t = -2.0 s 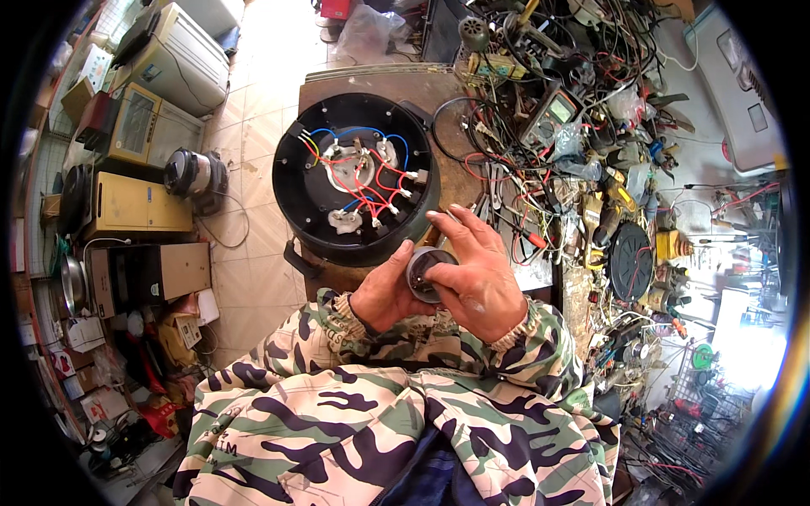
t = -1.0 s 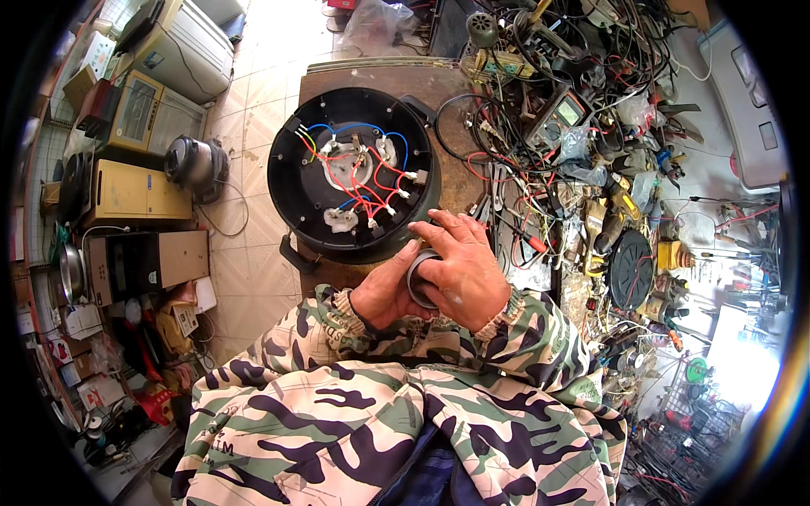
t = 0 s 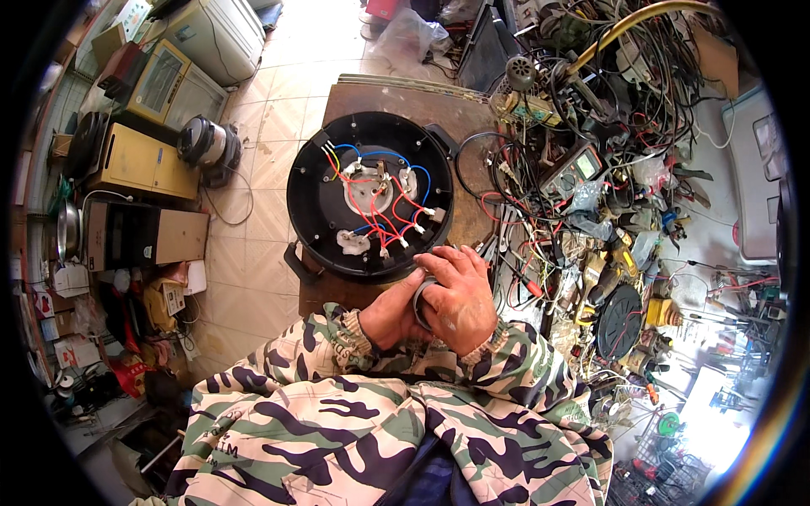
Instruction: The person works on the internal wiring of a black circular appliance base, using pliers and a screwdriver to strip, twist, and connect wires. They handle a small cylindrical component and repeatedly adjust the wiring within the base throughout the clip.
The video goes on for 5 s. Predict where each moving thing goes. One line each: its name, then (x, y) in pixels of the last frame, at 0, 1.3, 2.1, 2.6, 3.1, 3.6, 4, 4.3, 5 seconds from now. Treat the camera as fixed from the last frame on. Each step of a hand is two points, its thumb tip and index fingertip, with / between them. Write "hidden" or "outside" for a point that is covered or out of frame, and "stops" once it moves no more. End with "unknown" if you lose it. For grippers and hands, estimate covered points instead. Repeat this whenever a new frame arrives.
small gray cup of screws: (427, 305) (375, 284) (332, 247) stops
left hand: (418, 268)/(445, 276) (345, 241)/(396, 264) (305, 214)/(352, 234) (302, 211)/(351, 229) stops
right hand: (425, 303)/(429, 297) (430, 197)/(431, 186) (420, 190)/(420, 182) (420, 187)/(419, 180) (418, 187)/(426, 185) (417, 186)/(428, 186) (417, 188)/(423, 186) (417, 185)/(429, 187) (410, 181)/(429, 190)

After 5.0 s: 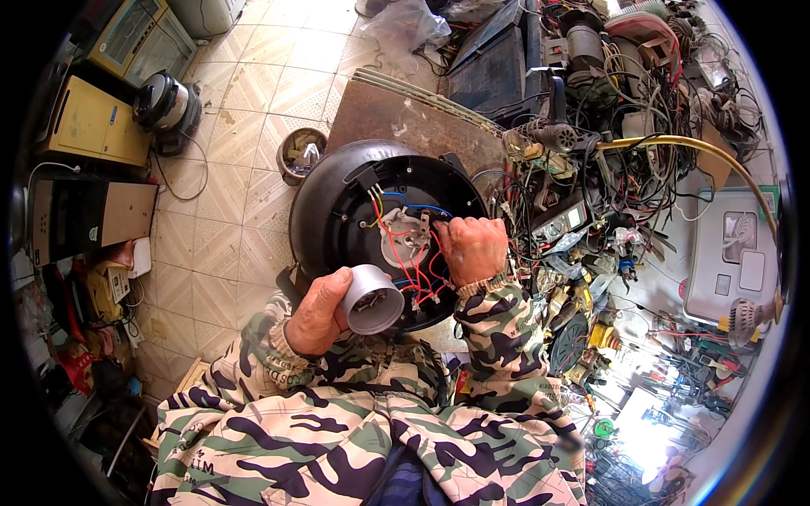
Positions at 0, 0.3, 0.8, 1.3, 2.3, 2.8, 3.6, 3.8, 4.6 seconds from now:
small gray cup of screws: (371, 300) (370, 299) (369, 299) (369, 294) (365, 288) (359, 288) (344, 294) (344, 293) (361, 292)
left hand: (341, 265)/(384, 278) (339, 264)/(382, 277) (339, 263)/(384, 278) (333, 257)/(382, 271) (331, 251)/(378, 261) (334, 253)/(373, 247) (329, 255)/(366, 249) (329, 255)/(363, 247) (326, 254)/(373, 270)
right hand: (436, 224)/(454, 237) (436, 226)/(454, 235) (440, 228)/(454, 235) (425, 278)/(433, 267) (376, 290)/(372, 276) (365, 296)/(357, 286) (351, 299)/(345, 274) (352, 299)/(346, 272) (449, 249)/(453, 245)

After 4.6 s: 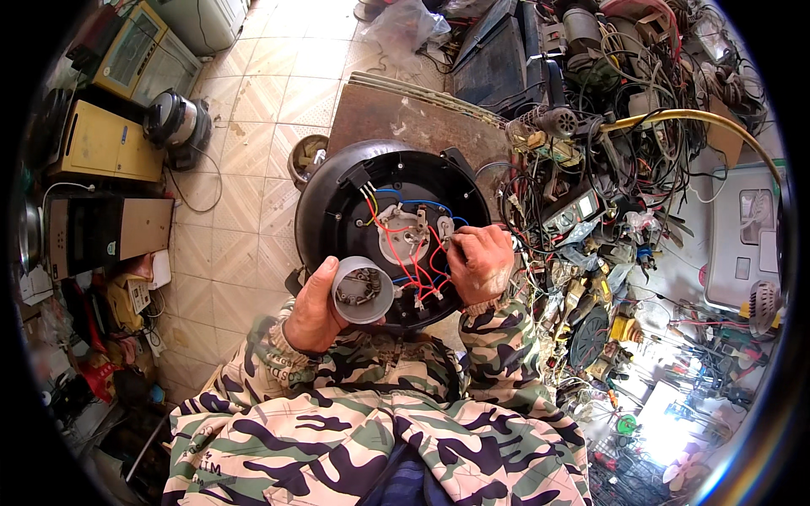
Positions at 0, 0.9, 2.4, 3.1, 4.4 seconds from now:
small gray cup of screws: (362, 290) (338, 292) (339, 306) (328, 304) (335, 302)
left hand: (325, 254)/(374, 268) (295, 251)/(353, 273) (291, 270)/(354, 295) (275, 267)/(341, 285) (284, 264)/(351, 283)
right hand: (452, 245)/(456, 240) (467, 285)/(479, 282) (461, 272)/(470, 260) (444, 289)/(454, 277) (447, 312)/(459, 304)

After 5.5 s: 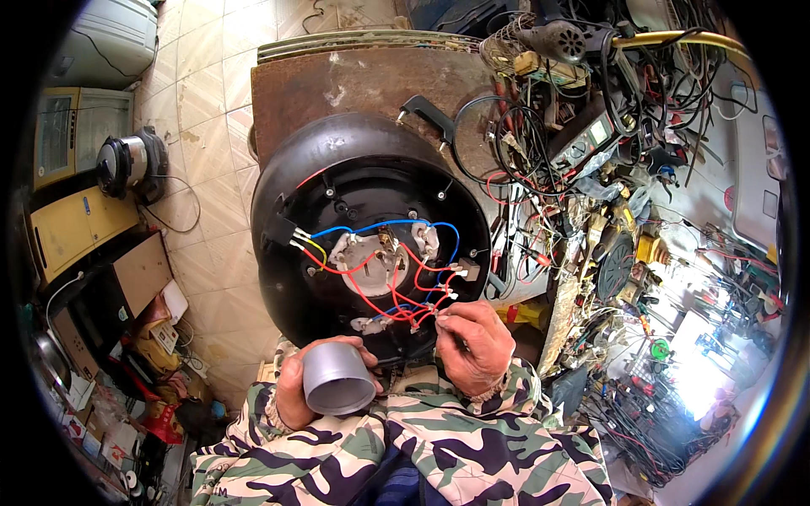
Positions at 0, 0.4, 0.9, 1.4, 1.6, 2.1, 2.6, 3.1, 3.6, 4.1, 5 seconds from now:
small gray cup of screws: (338, 378) (372, 393) (502, 337) (485, 210) (475, 204) (489, 214) stops
left hand: (286, 358)/(359, 339) (344, 421)/(369, 347) (486, 331)/(487, 311) (486, 208)/(468, 195) (472, 201)/(451, 187) (503, 328)/(500, 325) (504, 341)/(502, 339) (552, 313)/(552, 310) (557, 290)/(557, 293) (537, 284)/(534, 283) (581, 365)/(585, 360)
right hand: (439, 327)/(442, 317) (453, 337)/(462, 330) (521, 336)/(530, 333) (543, 333)/(550, 328) (541, 333)/(547, 329) (519, 339)/(527, 332) (518, 358)/(523, 349) (567, 340)/(574, 329) (651, 346)/(645, 340) (667, 328)/(660, 322) (595, 373)/(581, 370)

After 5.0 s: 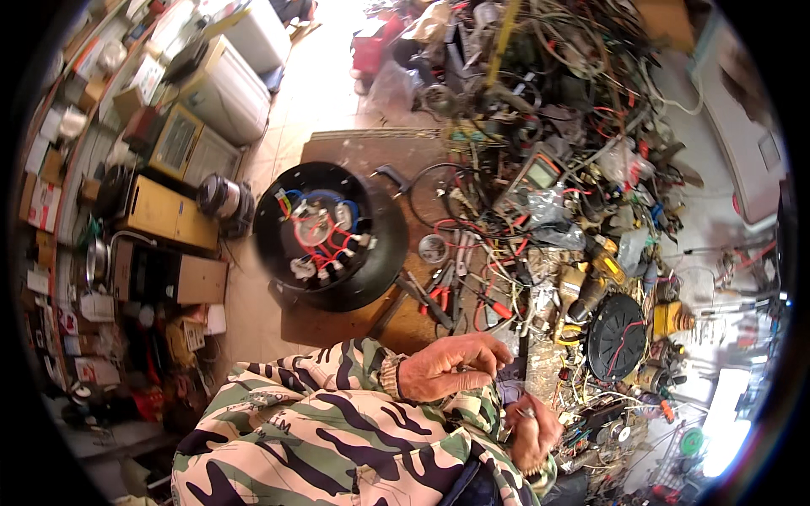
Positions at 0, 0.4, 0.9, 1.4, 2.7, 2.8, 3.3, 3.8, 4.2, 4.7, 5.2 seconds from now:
small silver cylindrical component with thin wires: (524, 412) (384, 353) (363, 317) (379, 311) (355, 236) (353, 235) (352, 238) (377, 273) (378, 298) (444, 336) (510, 352)
left hand: (485, 379)/(491, 373) (361, 347)/(363, 340) (337, 310)/(343, 308) (345, 311)/(350, 305) (325, 255)/(323, 247) (331, 246)/(330, 236) (337, 244)/(336, 233) (327, 257)/(328, 250) (359, 286)/(361, 282) (425, 261)/(421, 256) (421, 245)/(419, 241)
right hand: (525, 414)/(513, 415) (361, 363)/(388, 356) (351, 324)/(376, 304) (367, 311)/(379, 306) (359, 247)/(363, 241) (356, 245)/(360, 237) (357, 248)/(361, 242) (395, 275)/(391, 273) (399, 299)/(392, 300) (455, 344)/(455, 346) (519, 363)/(515, 367)

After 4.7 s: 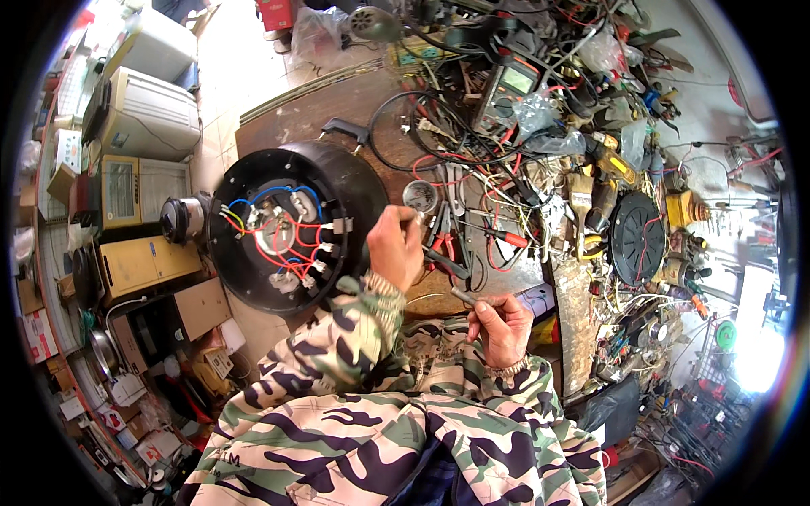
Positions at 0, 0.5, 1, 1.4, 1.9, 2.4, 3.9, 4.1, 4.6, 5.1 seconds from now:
small silver cylindrical component with thin wires: (464, 297) (538, 288) (653, 335) (692, 348) hidden hidden hidden hidden hidden hidden
left hand: (415, 217)/(408, 214) (403, 196)/(399, 192) (427, 249)/(426, 249) (446, 237)/(443, 234) (456, 231)/(450, 226) (490, 287)/(490, 279) (275, 294)/(261, 285) (280, 287)/(265, 278) stops
right hand: (480, 304)/(480, 305) (551, 298)/(548, 302) (652, 348)/(650, 346) (697, 353)/(696, 349) (716, 327)/(716, 315) (605, 307)/(603, 304) (321, 237)/(317, 226) (325, 215)/(322, 207) (324, 217)/(323, 213) (324, 217)/(330, 215)

